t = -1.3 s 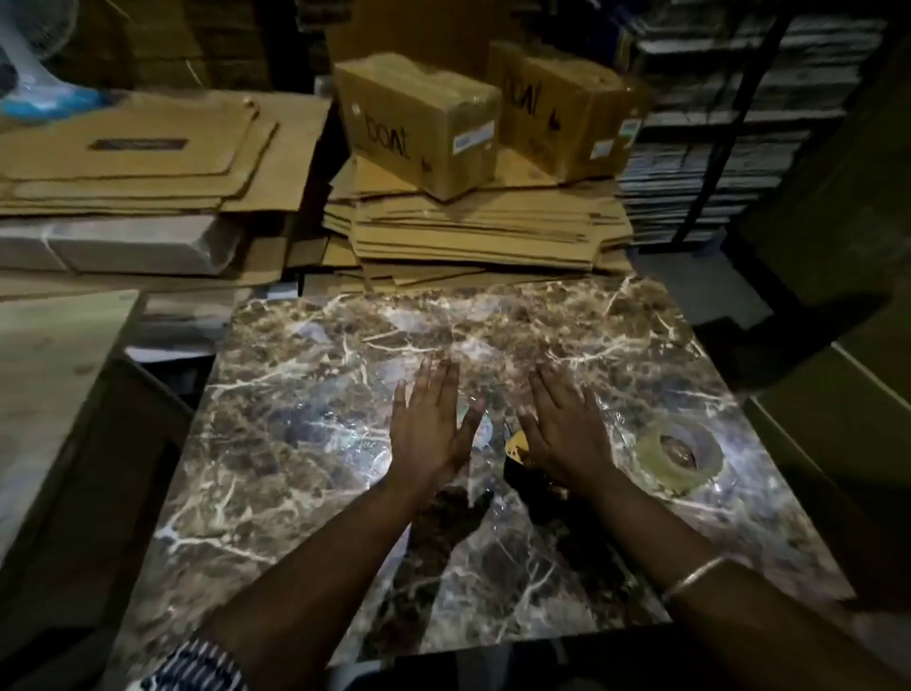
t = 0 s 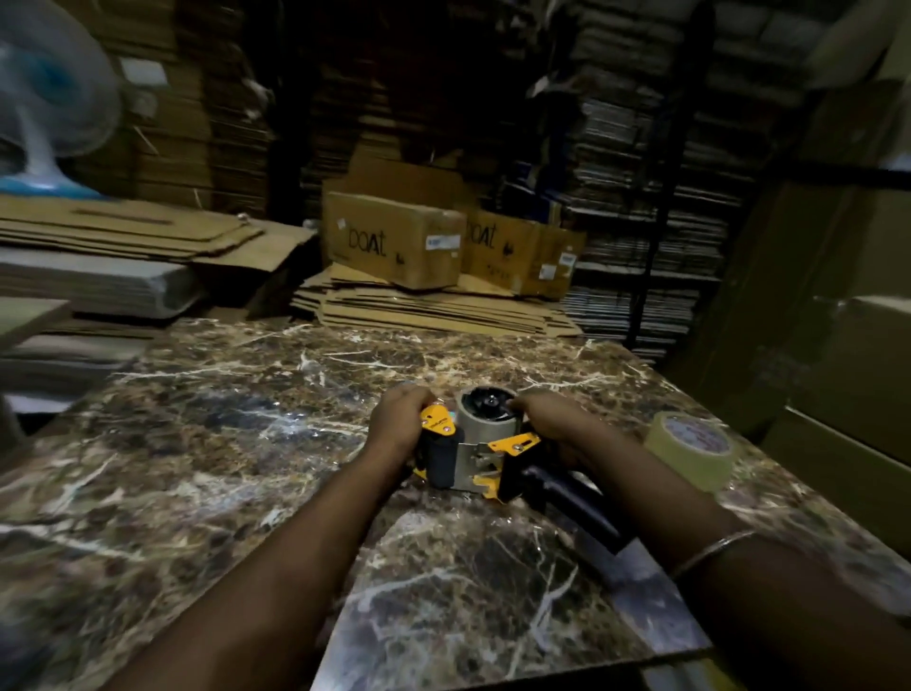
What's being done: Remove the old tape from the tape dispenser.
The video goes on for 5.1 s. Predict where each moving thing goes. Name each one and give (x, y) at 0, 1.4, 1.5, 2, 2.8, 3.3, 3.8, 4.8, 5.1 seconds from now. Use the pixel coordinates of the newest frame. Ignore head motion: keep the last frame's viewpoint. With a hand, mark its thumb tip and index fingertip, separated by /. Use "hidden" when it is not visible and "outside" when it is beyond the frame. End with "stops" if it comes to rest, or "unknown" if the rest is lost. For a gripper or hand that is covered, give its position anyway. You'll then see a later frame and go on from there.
yellow and black tape dispenser: (491, 459) (455, 419) (454, 419) (448, 424) (443, 436) (438, 448) (441, 460) (442, 472) (446, 465)
nearly empty tape roll: (487, 415) (455, 361) (456, 361) (446, 362) (442, 368) (433, 386) (430, 404) (432, 403) (464, 370)
left hand: (437, 395)/(436, 412) (406, 362)/(420, 358) (415, 352)/(424, 354) (431, 353)/(430, 360) (437, 362)/(412, 372) (431, 374)/(393, 394) (423, 392)/(387, 394) (428, 376)/(418, 388) (402, 332)/(411, 363)
right hand: (513, 409)/(509, 422) (471, 336)/(464, 332) (472, 339)/(467, 334) (465, 342)/(462, 333) (449, 360)/(455, 350) (438, 376)/(444, 389) (440, 389)/(453, 404) (432, 410)/(454, 393) (471, 359)/(481, 369)

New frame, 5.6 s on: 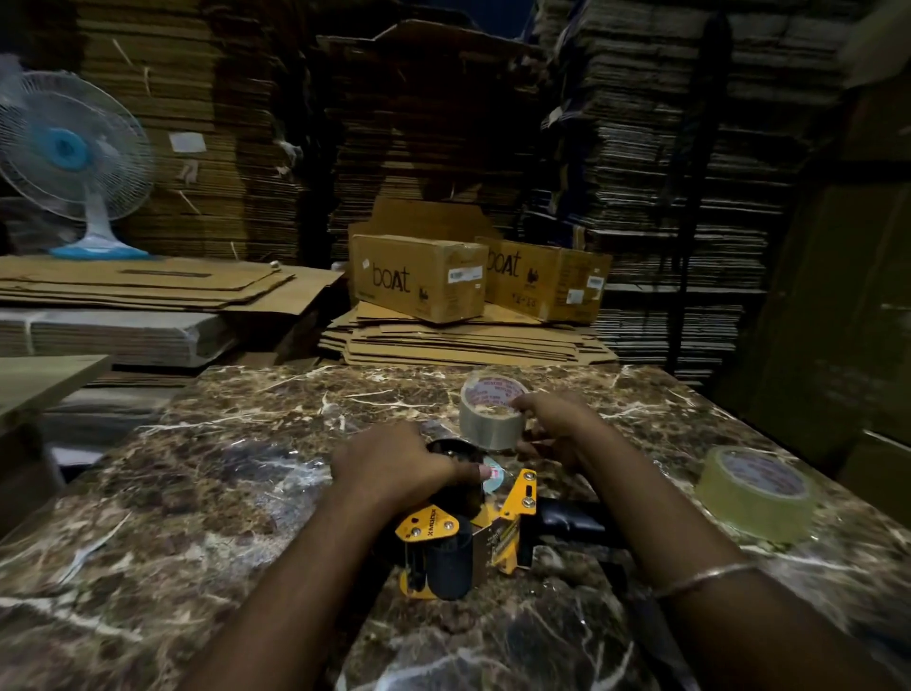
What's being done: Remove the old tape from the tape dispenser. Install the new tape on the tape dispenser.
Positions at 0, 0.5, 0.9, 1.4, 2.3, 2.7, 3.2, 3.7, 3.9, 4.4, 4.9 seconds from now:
yellow and black tape dispenser: (477, 527) (494, 525) (501, 522) (496, 518) (509, 524) stops
nearly empty tape roll: (492, 410) (492, 423) (512, 417) stops
full yellowish clear tape roll: (756, 493) (756, 493) (756, 493) (756, 493) (747, 477) (733, 440) (583, 383) (530, 357) (515, 362) (519, 372) (533, 375)
left hand: (498, 463)/(427, 468) (477, 475)/(452, 475) (489, 485)/(465, 463) (497, 490)/(483, 431) (516, 439)/(493, 385) (513, 434)/(496, 395) (494, 407)/(490, 396) (486, 398)/(467, 362) (479, 380)/(472, 363) (511, 424)/(490, 379) (481, 423)/(480, 391)
right hand: (510, 408)/(520, 418) (508, 421)/(521, 431) (541, 460)/(551, 474) (565, 524)/(564, 531) (726, 493)/(745, 479) (725, 443)/(752, 430) (582, 415)/(596, 406) (569, 333)/(544, 336) (557, 340)/(536, 347) (557, 355)/(534, 363) (580, 355)/(559, 363)

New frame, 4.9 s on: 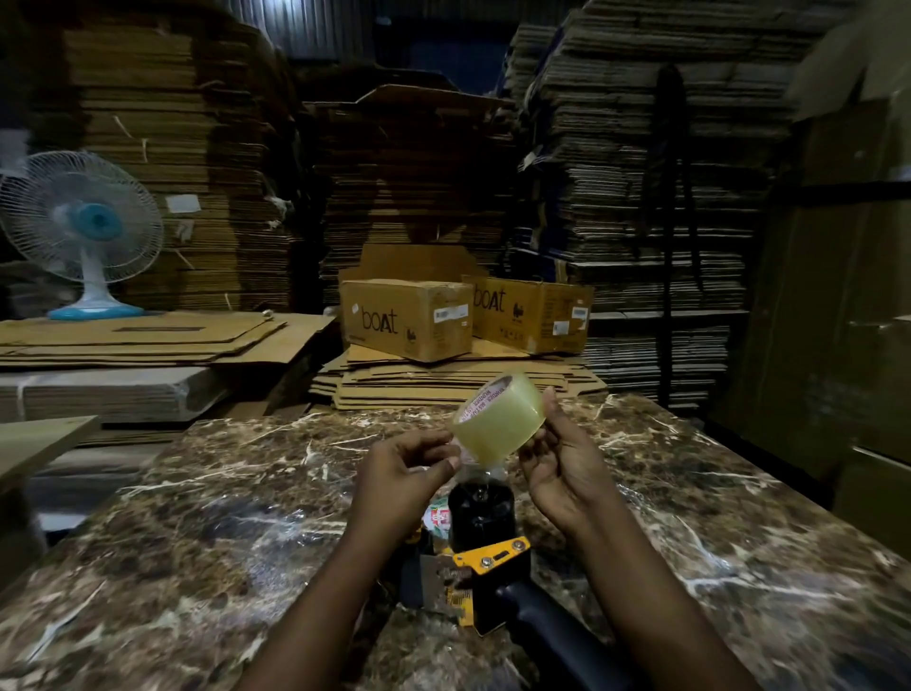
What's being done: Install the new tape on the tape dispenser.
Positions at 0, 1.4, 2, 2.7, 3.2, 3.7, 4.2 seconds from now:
full yellowish clear tape roll: (500, 417) (489, 437) (485, 457) (485, 479) (479, 488) (477, 495) (482, 498)
left hand: (454, 467)/(450, 435) (421, 438)/(427, 473) (416, 431)/(433, 449) (446, 457)/(448, 465) (438, 459)/(441, 475) (442, 469)/(437, 481) (453, 471)/(445, 483)
right hand: (544, 395)/(524, 404) (526, 439)/(508, 430) (528, 459)/(511, 453) (531, 461)/(505, 472) (502, 457)/(490, 460) (504, 468)/(487, 460) (507, 473)/(491, 464)

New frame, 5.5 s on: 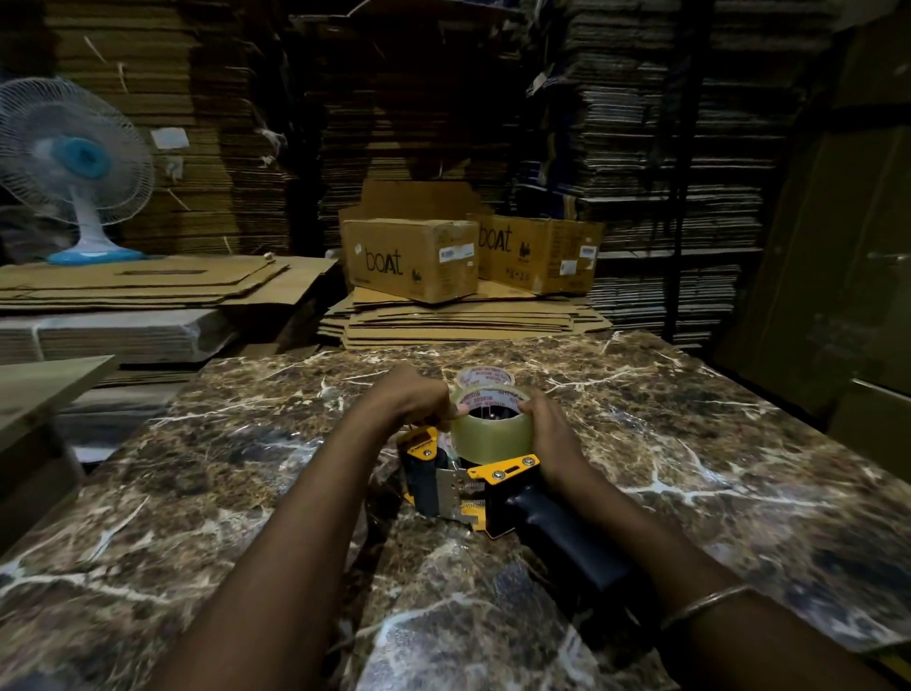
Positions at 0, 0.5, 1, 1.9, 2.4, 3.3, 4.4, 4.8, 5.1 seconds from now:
yellow and black tape dispenser: (492, 484) (491, 486) (488, 474) (490, 482) (491, 485) (458, 464) (487, 478) stops
full yellowish clear tape roll: (492, 423) (490, 426) (487, 427) (488, 434) (491, 434) (518, 418) (516, 435) stops
left hand: (455, 405)/(448, 413) (443, 398)/(443, 407) (452, 399)/(441, 412) (457, 411)/(438, 425) (424, 457)/(425, 421) (418, 433)/(412, 386) (484, 451)/(471, 409) (460, 454)/(469, 423) (452, 454)/(468, 438)
right hand: (531, 399)/(515, 397) (524, 404)/(509, 397) (515, 421)/(515, 421) (507, 440)/(514, 432) (531, 393)/(520, 394) (451, 466)/(447, 463) (495, 445)/(499, 390) (529, 454)/(517, 393) (499, 463)/(509, 395)

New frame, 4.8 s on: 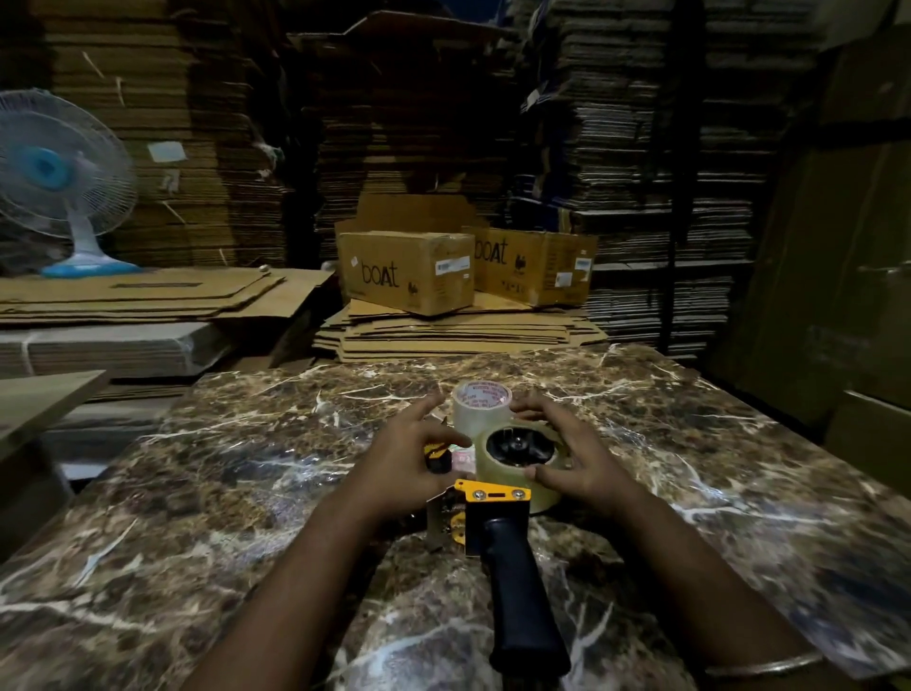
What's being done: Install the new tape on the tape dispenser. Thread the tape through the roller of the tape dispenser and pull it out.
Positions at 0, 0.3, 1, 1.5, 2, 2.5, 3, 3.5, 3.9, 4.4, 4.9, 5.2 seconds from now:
yellow and black tape dispenser: (491, 500) (489, 502) (492, 508) (490, 504) (483, 503) (464, 510) (449, 512) (441, 511) (434, 512) (428, 510) stops
full yellowish clear tape roll: (520, 457) (514, 458) (517, 457) (507, 459) (478, 456) (469, 457) (453, 460) (449, 459) (447, 449) (445, 451) stops
left hand: (458, 472)/(466, 440) (449, 473)/(465, 456) (455, 479)/(465, 475) (456, 488)/(464, 478) (443, 502)/(449, 494) (400, 508)/(402, 523) (401, 517)/(392, 533) (397, 510)/(375, 528) (388, 521)/(395, 529) (337, 516)/(341, 518) (318, 514)/(323, 523) (305, 506)/(305, 521)
right hand: (527, 472)/(515, 410) (497, 482)/(507, 412) (515, 455)/(507, 404) (478, 507)/(480, 435) (481, 508)/(482, 444) (472, 510)/(464, 449) (454, 513)/(448, 474) (445, 508)/(447, 479) (401, 511)/(431, 483) (394, 508)/(445, 488) stops

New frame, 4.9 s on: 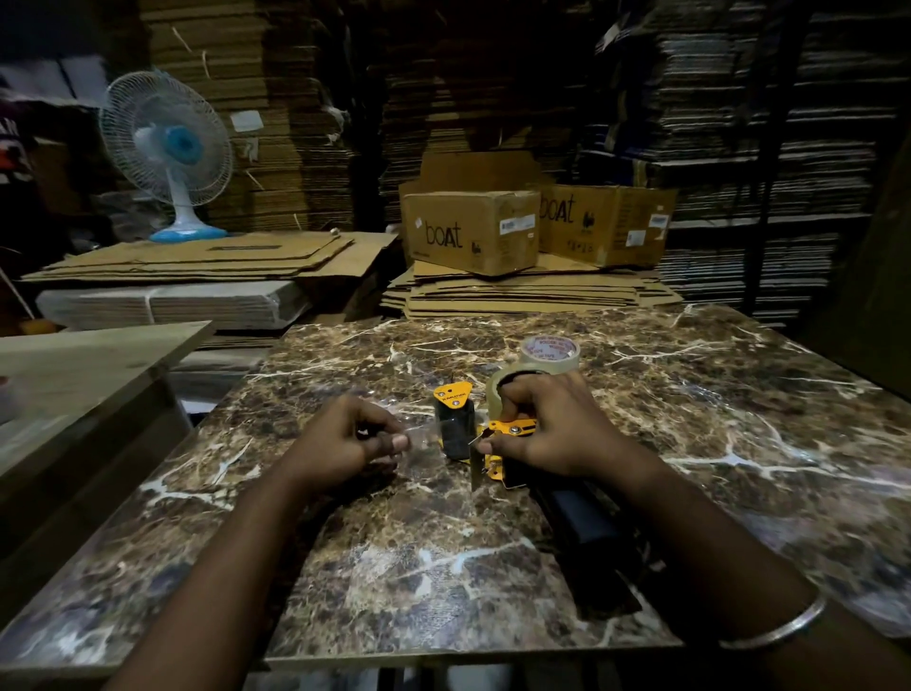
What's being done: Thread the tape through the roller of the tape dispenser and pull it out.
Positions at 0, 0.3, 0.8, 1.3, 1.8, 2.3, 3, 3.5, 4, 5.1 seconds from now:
yellow and black tape dispenser: (501, 445) (498, 446) (491, 459) (491, 461) (496, 462) (493, 462) (491, 454) (493, 445) (494, 444) (507, 440)
full yellowish clear tape roll: (518, 389) (515, 390) hidden hidden hidden hidden hidden hidden hidden (538, 411)
left hand: (402, 443)/(407, 450) (391, 435)/(391, 448) (404, 428)/(393, 447) (398, 419)/(391, 429) (399, 422)/(388, 434) (395, 439)/(380, 447) (401, 447)/(391, 447) (400, 444)/(400, 431) (377, 401)/(384, 390) (461, 383)/(471, 375)
right hand: (474, 441)/(519, 426) (470, 442)/(518, 426) (449, 439)/(507, 417) (438, 439)/(490, 417) (437, 450)/(437, 371) (434, 453)/(437, 371) (467, 404)/(452, 404) (499, 406)/(494, 420) (501, 404)/(480, 395) (500, 375)/(524, 376)

